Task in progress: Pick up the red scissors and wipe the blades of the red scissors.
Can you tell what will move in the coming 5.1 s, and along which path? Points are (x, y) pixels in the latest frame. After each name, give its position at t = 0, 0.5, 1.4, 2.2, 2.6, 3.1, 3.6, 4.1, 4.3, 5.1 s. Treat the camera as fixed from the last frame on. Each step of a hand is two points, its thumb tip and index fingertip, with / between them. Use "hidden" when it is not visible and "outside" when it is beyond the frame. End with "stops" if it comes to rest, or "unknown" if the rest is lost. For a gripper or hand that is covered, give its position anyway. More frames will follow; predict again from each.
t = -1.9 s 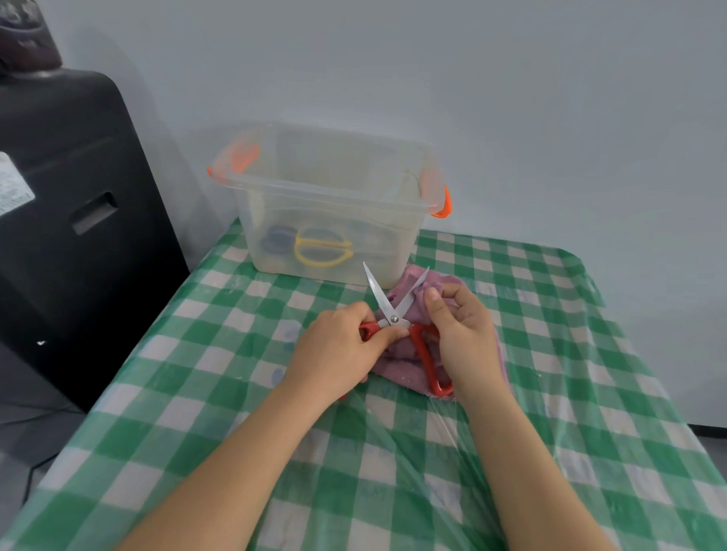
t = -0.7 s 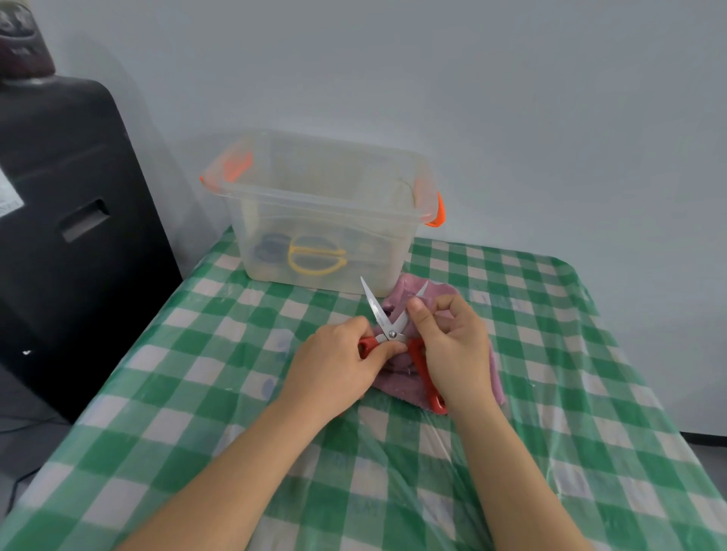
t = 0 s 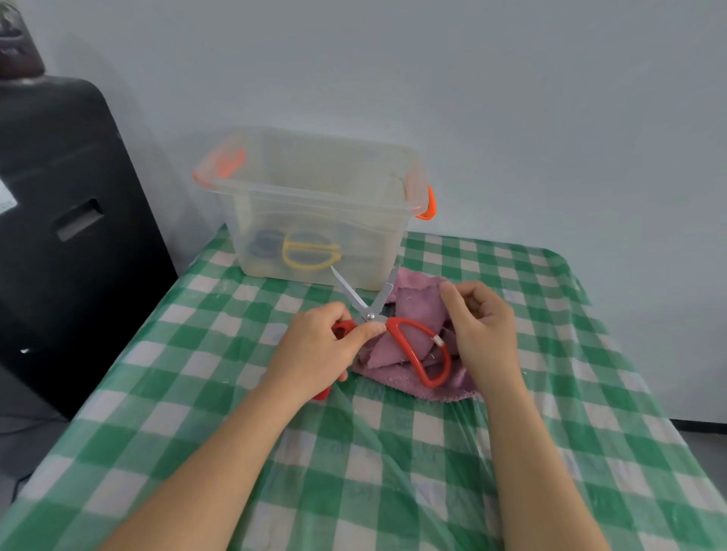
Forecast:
red-handled scissors: (370, 320) (364, 312) (357, 303) (371, 320) stops
pink cloth: (416, 336) (419, 333) (421, 312) (408, 333) (406, 340) (402, 338) (401, 343) (401, 345) stops
left hand: (383, 320)/(349, 339) (375, 310)/(341, 332) (367, 302)/(334, 328) (386, 320)/(354, 339) (393, 322)/(362, 339) (389, 322)/(360, 338) (390, 322)/(360, 340) (391, 322)/(368, 338) (394, 324)/(374, 334) (391, 320)/(363, 338)
right hand: (444, 285)/(441, 303) (434, 295)/(447, 279) (455, 210)/(427, 234) (415, 275)/(418, 297) (412, 285)/(413, 300) (417, 292)/(419, 280) (410, 301)/(409, 293) (392, 303)/(388, 314) (384, 308)/(402, 303) (380, 310)/(390, 305)

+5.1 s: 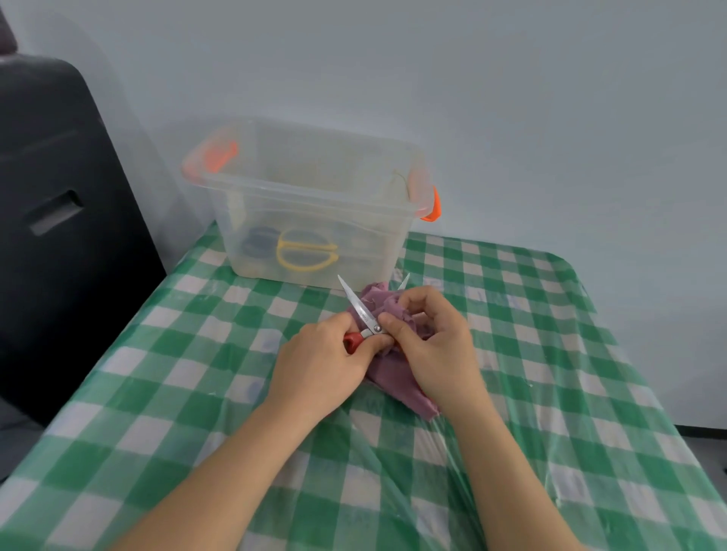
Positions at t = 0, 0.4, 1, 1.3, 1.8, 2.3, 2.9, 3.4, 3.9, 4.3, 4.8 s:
right hand: (381, 318)/(392, 313) (392, 302)/(390, 313) (386, 322)/(386, 315) (393, 305)/(406, 308) (384, 316)/(396, 316) (411, 301)/(416, 304) (422, 289)/(424, 299) (402, 293)/(416, 298) (399, 299)/(411, 295) (430, 285)/(427, 292) (411, 289)/(419, 296)

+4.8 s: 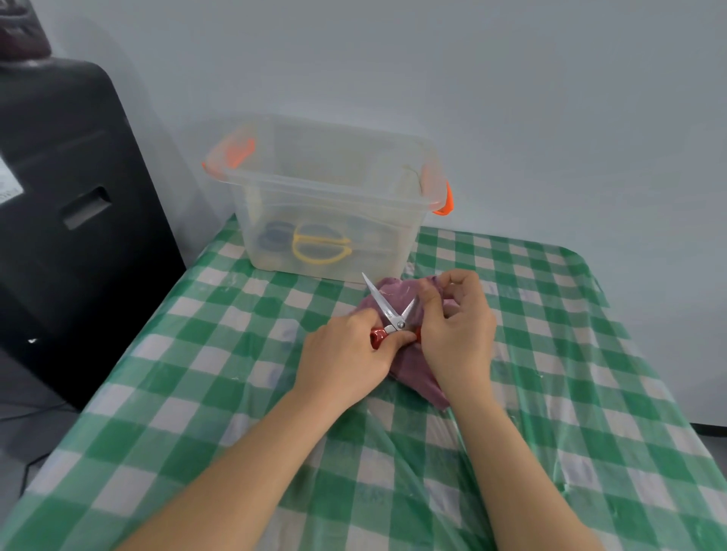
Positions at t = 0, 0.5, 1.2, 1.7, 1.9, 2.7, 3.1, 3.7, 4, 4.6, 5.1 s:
red-handled scissors: (399, 328) (399, 328) (403, 333) (394, 328) (398, 330) (387, 322) (396, 329) (378, 317) (378, 322) (387, 320) (384, 311)
left hand: (416, 325)/(382, 337) (414, 326)/(383, 332) (421, 330)/(381, 342) (410, 324)/(374, 345) (414, 327)/(385, 343) (405, 319)/(378, 339) (415, 327)/(376, 348) (400, 314)/(371, 335) (398, 317)/(374, 337) (409, 319)/(365, 343) (401, 313)/(355, 333)
right hand: (423, 279)/(431, 286) (421, 292)/(432, 293) (478, 271)/(482, 282) (408, 299)/(402, 296) (420, 290)/(412, 287) (407, 300)/(398, 294) (432, 284)/(423, 283) (399, 305)/(392, 300) (399, 310)/(388, 310) (447, 282)/(441, 283) (423, 292)/(419, 301)

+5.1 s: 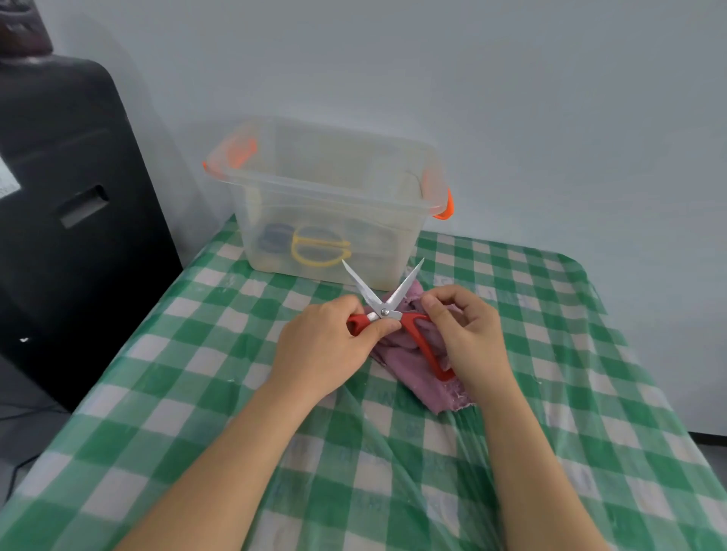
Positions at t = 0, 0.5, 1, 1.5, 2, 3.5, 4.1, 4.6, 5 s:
red-handled scissors: (384, 315) (381, 308) (400, 287) (398, 286) (380, 269) (389, 309) stops
left hand: (401, 317)/(354, 336) (395, 320)/(347, 298) (362, 295)/(352, 265) (345, 293)/(375, 265) (368, 300)/(383, 267) (389, 321)/(399, 316) (394, 325)/(399, 318) (390, 331)/(396, 324) (392, 327)/(395, 324)
right hand: (424, 296)/(419, 305) (419, 297)/(416, 304) (436, 292)/(431, 297) (430, 296)/(425, 297) (452, 290)/(435, 286) (398, 316)/(393, 316) (396, 309)/(391, 324) (400, 321)/(401, 333) (410, 318)/(401, 338)

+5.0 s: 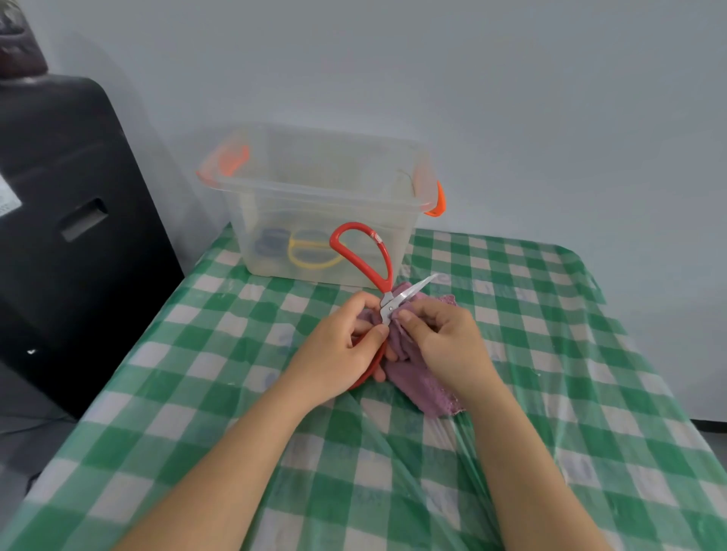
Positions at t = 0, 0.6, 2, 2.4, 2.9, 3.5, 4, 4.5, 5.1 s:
red-handled scissors: (387, 304) (387, 302) (384, 300) (382, 300) (383, 300) (383, 296) (385, 297) (381, 296) (369, 283)
left hand: (387, 324)/(390, 321) (387, 324)/(391, 320) (384, 321)/(389, 313) (382, 320)/(386, 307) (382, 320)/(386, 310) (382, 318)/(386, 308) (385, 317)/(389, 313) (383, 317)/(386, 308) (369, 302)/(368, 289)
right hand: (406, 315)/(397, 335) (401, 319)/(400, 336) (389, 308)/(391, 326) (399, 311)/(389, 322) (401, 309)/(392, 323) (392, 308)/(390, 320) (391, 309)/(389, 318) (396, 304)/(387, 315) (420, 281)/(403, 284)

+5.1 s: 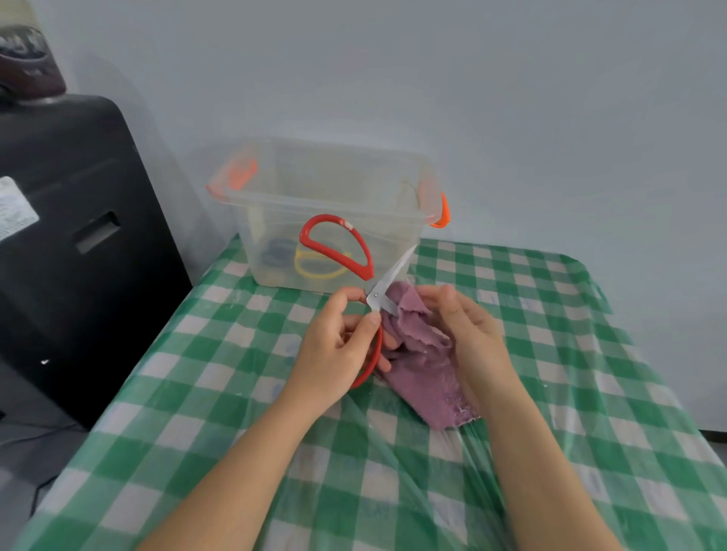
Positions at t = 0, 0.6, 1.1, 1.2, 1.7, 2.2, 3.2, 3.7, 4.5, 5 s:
red-handled scissors: (375, 294) (355, 282) (365, 284) (368, 287) (404, 298) (384, 327) (387, 325) stops
pink cloth: (425, 357) (427, 355) (417, 367) (418, 366) (424, 359) (418, 365) (416, 373) (408, 373) stops
left hand: (375, 314)/(374, 301) (362, 299)/(359, 286) (378, 300)/(375, 289) (372, 294)/(376, 293) (352, 316)/(362, 286) (384, 327)/(368, 347) (396, 322)/(375, 346) (399, 325)/(371, 350) (398, 323)/(373, 353) (397, 325)/(380, 346)
right hand: (426, 293)/(409, 296) (446, 296)/(433, 296) (384, 320)/(377, 298) (397, 313)/(388, 293) (440, 306)/(427, 290) (421, 325)/(398, 315) (398, 322)/(400, 308) (401, 310)/(409, 314) (400, 305)/(408, 308) (398, 314)/(396, 313)

